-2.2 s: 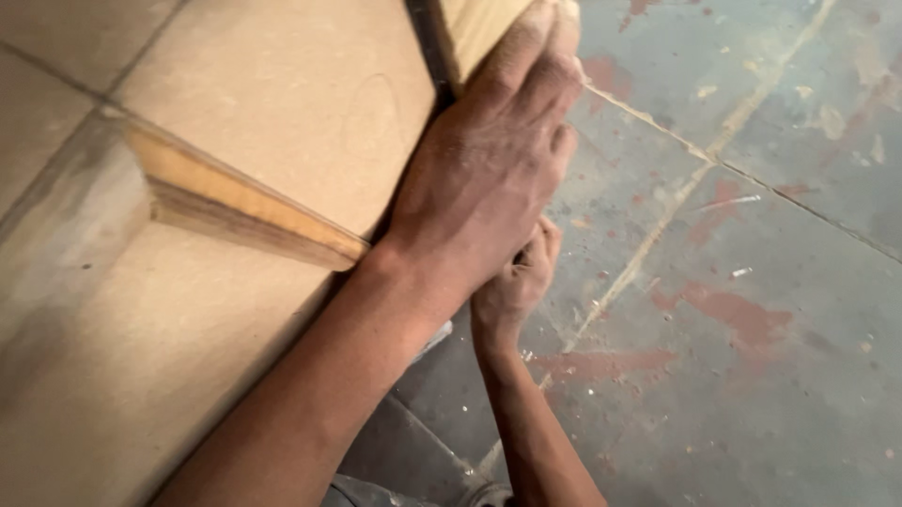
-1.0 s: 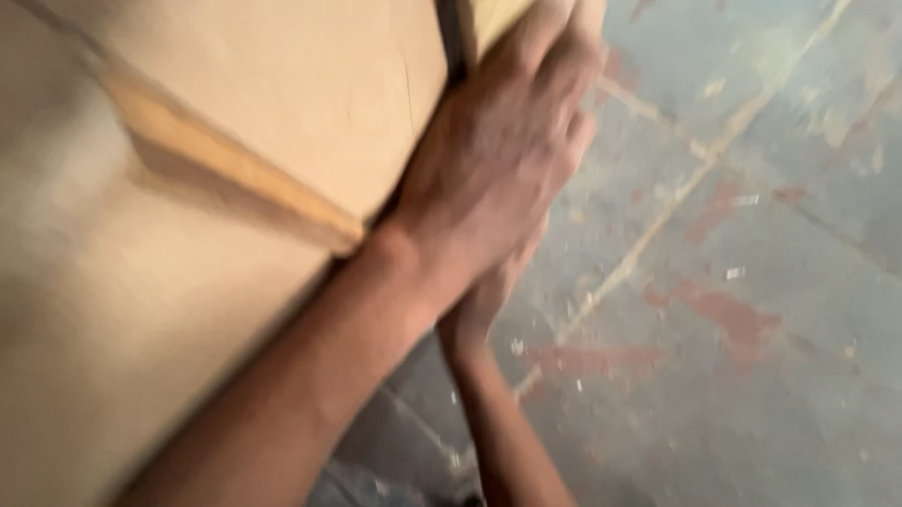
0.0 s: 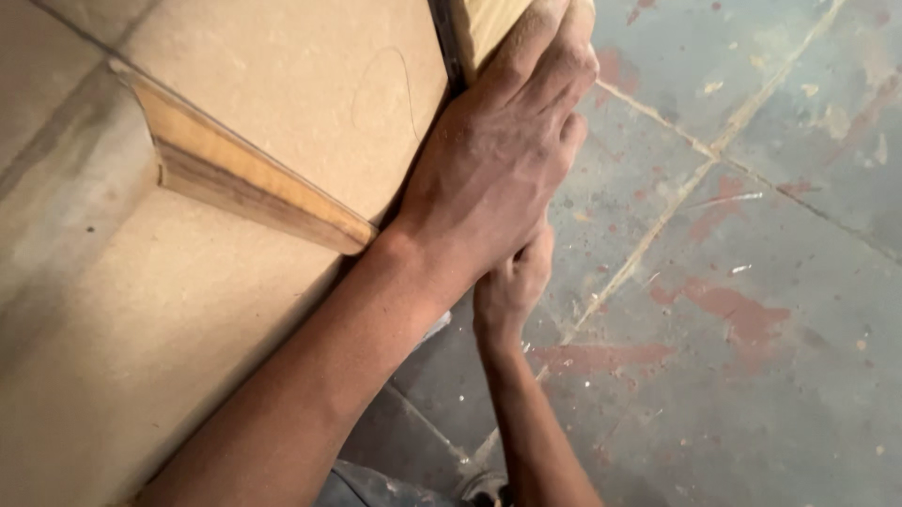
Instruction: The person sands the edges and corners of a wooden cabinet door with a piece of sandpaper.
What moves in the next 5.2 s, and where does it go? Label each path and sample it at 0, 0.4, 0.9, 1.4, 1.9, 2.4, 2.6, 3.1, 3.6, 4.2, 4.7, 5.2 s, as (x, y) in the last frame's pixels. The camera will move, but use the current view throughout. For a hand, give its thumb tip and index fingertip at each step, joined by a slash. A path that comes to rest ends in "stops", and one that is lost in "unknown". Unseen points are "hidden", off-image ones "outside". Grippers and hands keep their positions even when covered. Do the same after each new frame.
left hand: (545, 123)/(525, 82) (553, 126)/(534, 79) (556, 120)/(534, 84) (542, 122)/(525, 79) (549, 126)/(539, 75) (540, 117)/(537, 73) (544, 121)/(533, 71) (555, 120)/(552, 72) (558, 113)/(537, 84) (550, 124)/(524, 106) (541, 132)/(533, 97) (554, 143)/(538, 94)
right hand: (505, 220)/(524, 198) (518, 184)/(523, 186) (498, 240)/(502, 242) (521, 234)/(529, 224) (522, 198)/(520, 194) (512, 242)/(518, 219) (503, 251)/(527, 220) (485, 246)/(511, 221) (500, 239)/(540, 220) (481, 278)/(495, 259) (538, 192)/(531, 195) (526, 202)/(527, 200)

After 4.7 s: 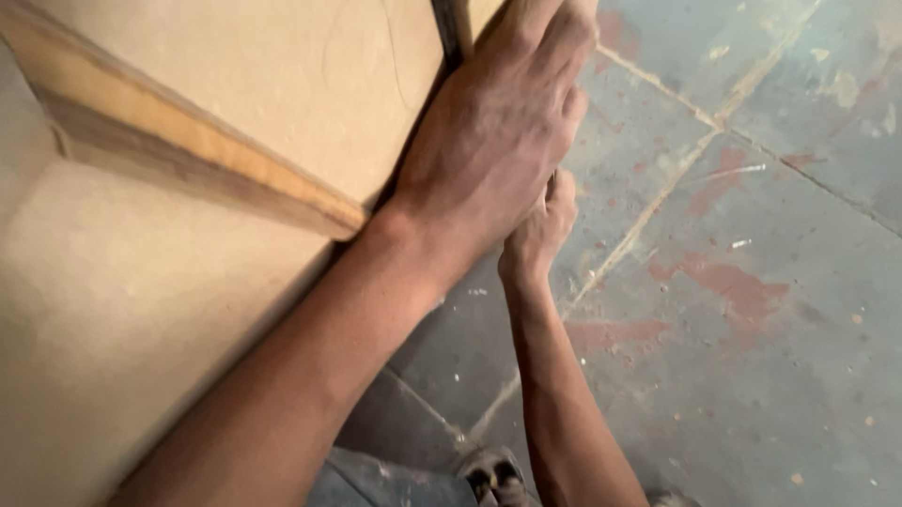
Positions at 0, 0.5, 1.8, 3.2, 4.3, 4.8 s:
left hand: (524, 97)/(515, 57) (539, 110)/(520, 52) (494, 162)/(506, 90) (517, 155)/(522, 87) (553, 162)/(549, 89) (525, 173)/(530, 103)
right hand: (524, 165)/(518, 168) (512, 176)/(514, 173) (480, 209)/(497, 190) (509, 194)/(509, 192) (520, 162)/(530, 146) (503, 207)/(505, 200)

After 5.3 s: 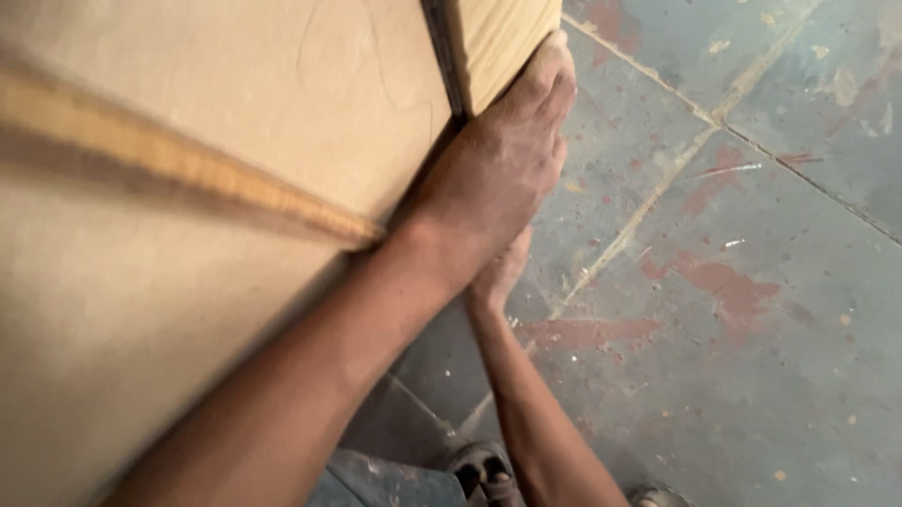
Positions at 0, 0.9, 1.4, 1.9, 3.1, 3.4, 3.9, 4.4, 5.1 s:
folded red and green sandpaper: hidden hidden (552, 207) (259, 212) hidden hidden hidden hidden hidden
panelled wooden cabinet door: (127, 225) (127, 225) (127, 225) (127, 225) (323, 432) (437, 373) (428, 316) (352, 420) (247, 420)
left hand: (513, 162)/(525, 97) (540, 169)/(538, 96) (476, 263)/(524, 256) outside outside outside outside unknown
right hand: (492, 217)/(502, 204) (471, 245)/(493, 215) (533, 212)/(544, 198) (246, 259)/(316, 156) unknown

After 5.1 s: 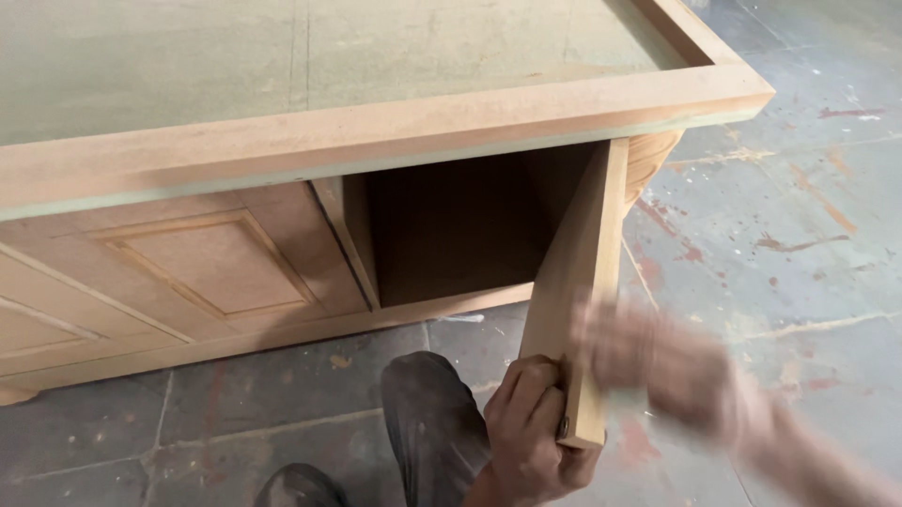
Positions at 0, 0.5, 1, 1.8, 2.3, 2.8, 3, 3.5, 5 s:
folded red and green sandpaper: (617, 373) (633, 297) (717, 271) (708, 244) (758, 342) (798, 457) (733, 262) (701, 411) (835, 500)
panelled wooden cabinet door: (575, 282) (576, 290) (658, 322) (660, 316) (644, 300) (637, 299) (655, 302) (610, 298) (677, 278)
left hand: (597, 414)/(577, 391) (586, 409)/(567, 392) (787, 432)/(752, 457) (795, 432)/(759, 454) (757, 419)/(748, 406) (779, 435)/(729, 412) (764, 442)/(734, 424) (696, 444)/(647, 424) (883, 432)/(880, 377)
right hand: (628, 358)/(583, 358) (650, 274)/(602, 280) (700, 285)/(686, 245) (686, 222)/(666, 202) (728, 329)/(713, 297) (789, 456)/(769, 425) (720, 274)/(718, 223) (680, 431)/(701, 407) (824, 506)/(846, 494)

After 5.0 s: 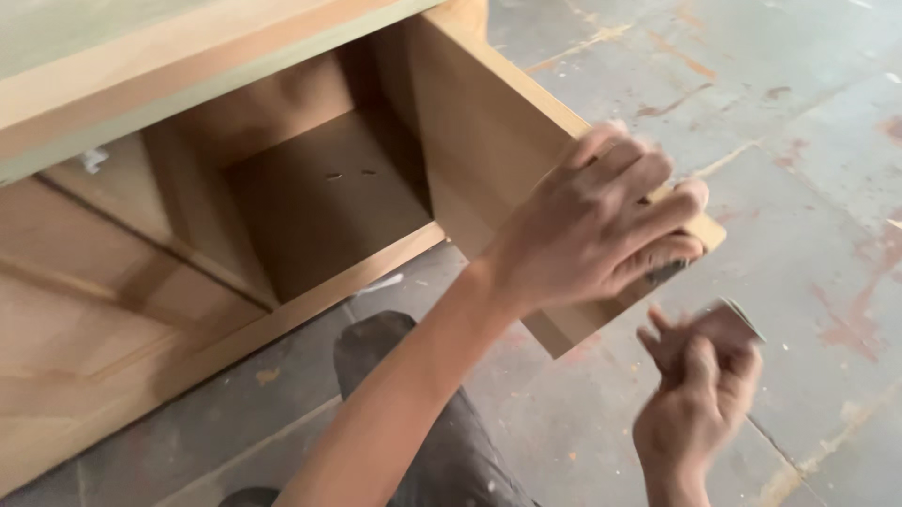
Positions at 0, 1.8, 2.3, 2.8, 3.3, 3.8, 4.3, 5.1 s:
folded red and green sandpaper: (712, 335) (605, 345) (619, 338) (565, 367) (602, 340) (805, 177) (740, 263) (707, 301)
panelled wooden cabinet door: (528, 183) hidden (563, 190) (532, 175) (550, 180) (533, 175) (542, 192) (558, 191)
right hand: (704, 345)/(719, 326) (598, 350)/(628, 309) (608, 345)/(641, 304) (574, 384)/(587, 353) (593, 350)/(594, 313) (783, 225)/(811, 165) (675, 305)/(714, 234) (672, 330)/(693, 268)

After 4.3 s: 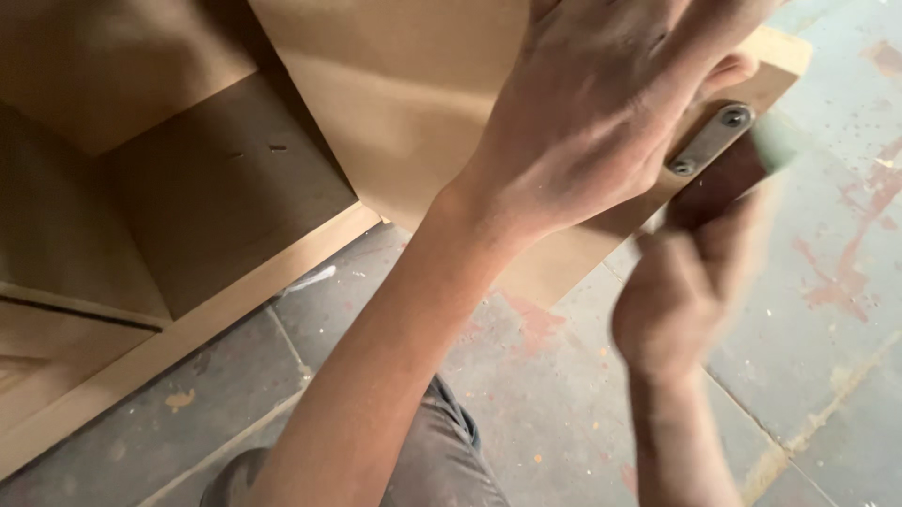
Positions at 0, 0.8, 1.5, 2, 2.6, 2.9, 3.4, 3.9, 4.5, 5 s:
folded red and green sandpaper: (730, 172) (689, 228) (548, 368) (467, 310) (337, 217) hidden hidden hidden (221, 282) (81, 259)
panelled wooden cabinet door: (486, 120) (507, 116) (547, 131) (482, 95) (413, 169) stops
left hand: (730, 67)/outside (744, 66)/outside (804, 102)/(858, 34) (569, 140)/(607, 111) (193, 347)/(230, 271) (149, 345)/(180, 286) (164, 327)/(200, 299) (138, 332)/(213, 289) (142, 319)/(131, 256) (40, 284)/outside
right hand: (649, 238)/(693, 137) (649, 269)/(670, 188) (550, 378)/(543, 354) (516, 310)/(499, 275) (381, 197)/(350, 176) (370, 224)/(335, 193) (234, 339)/(212, 300) (345, 227)/(346, 175) (222, 289)/(192, 252) (80, 242)/(85, 197)

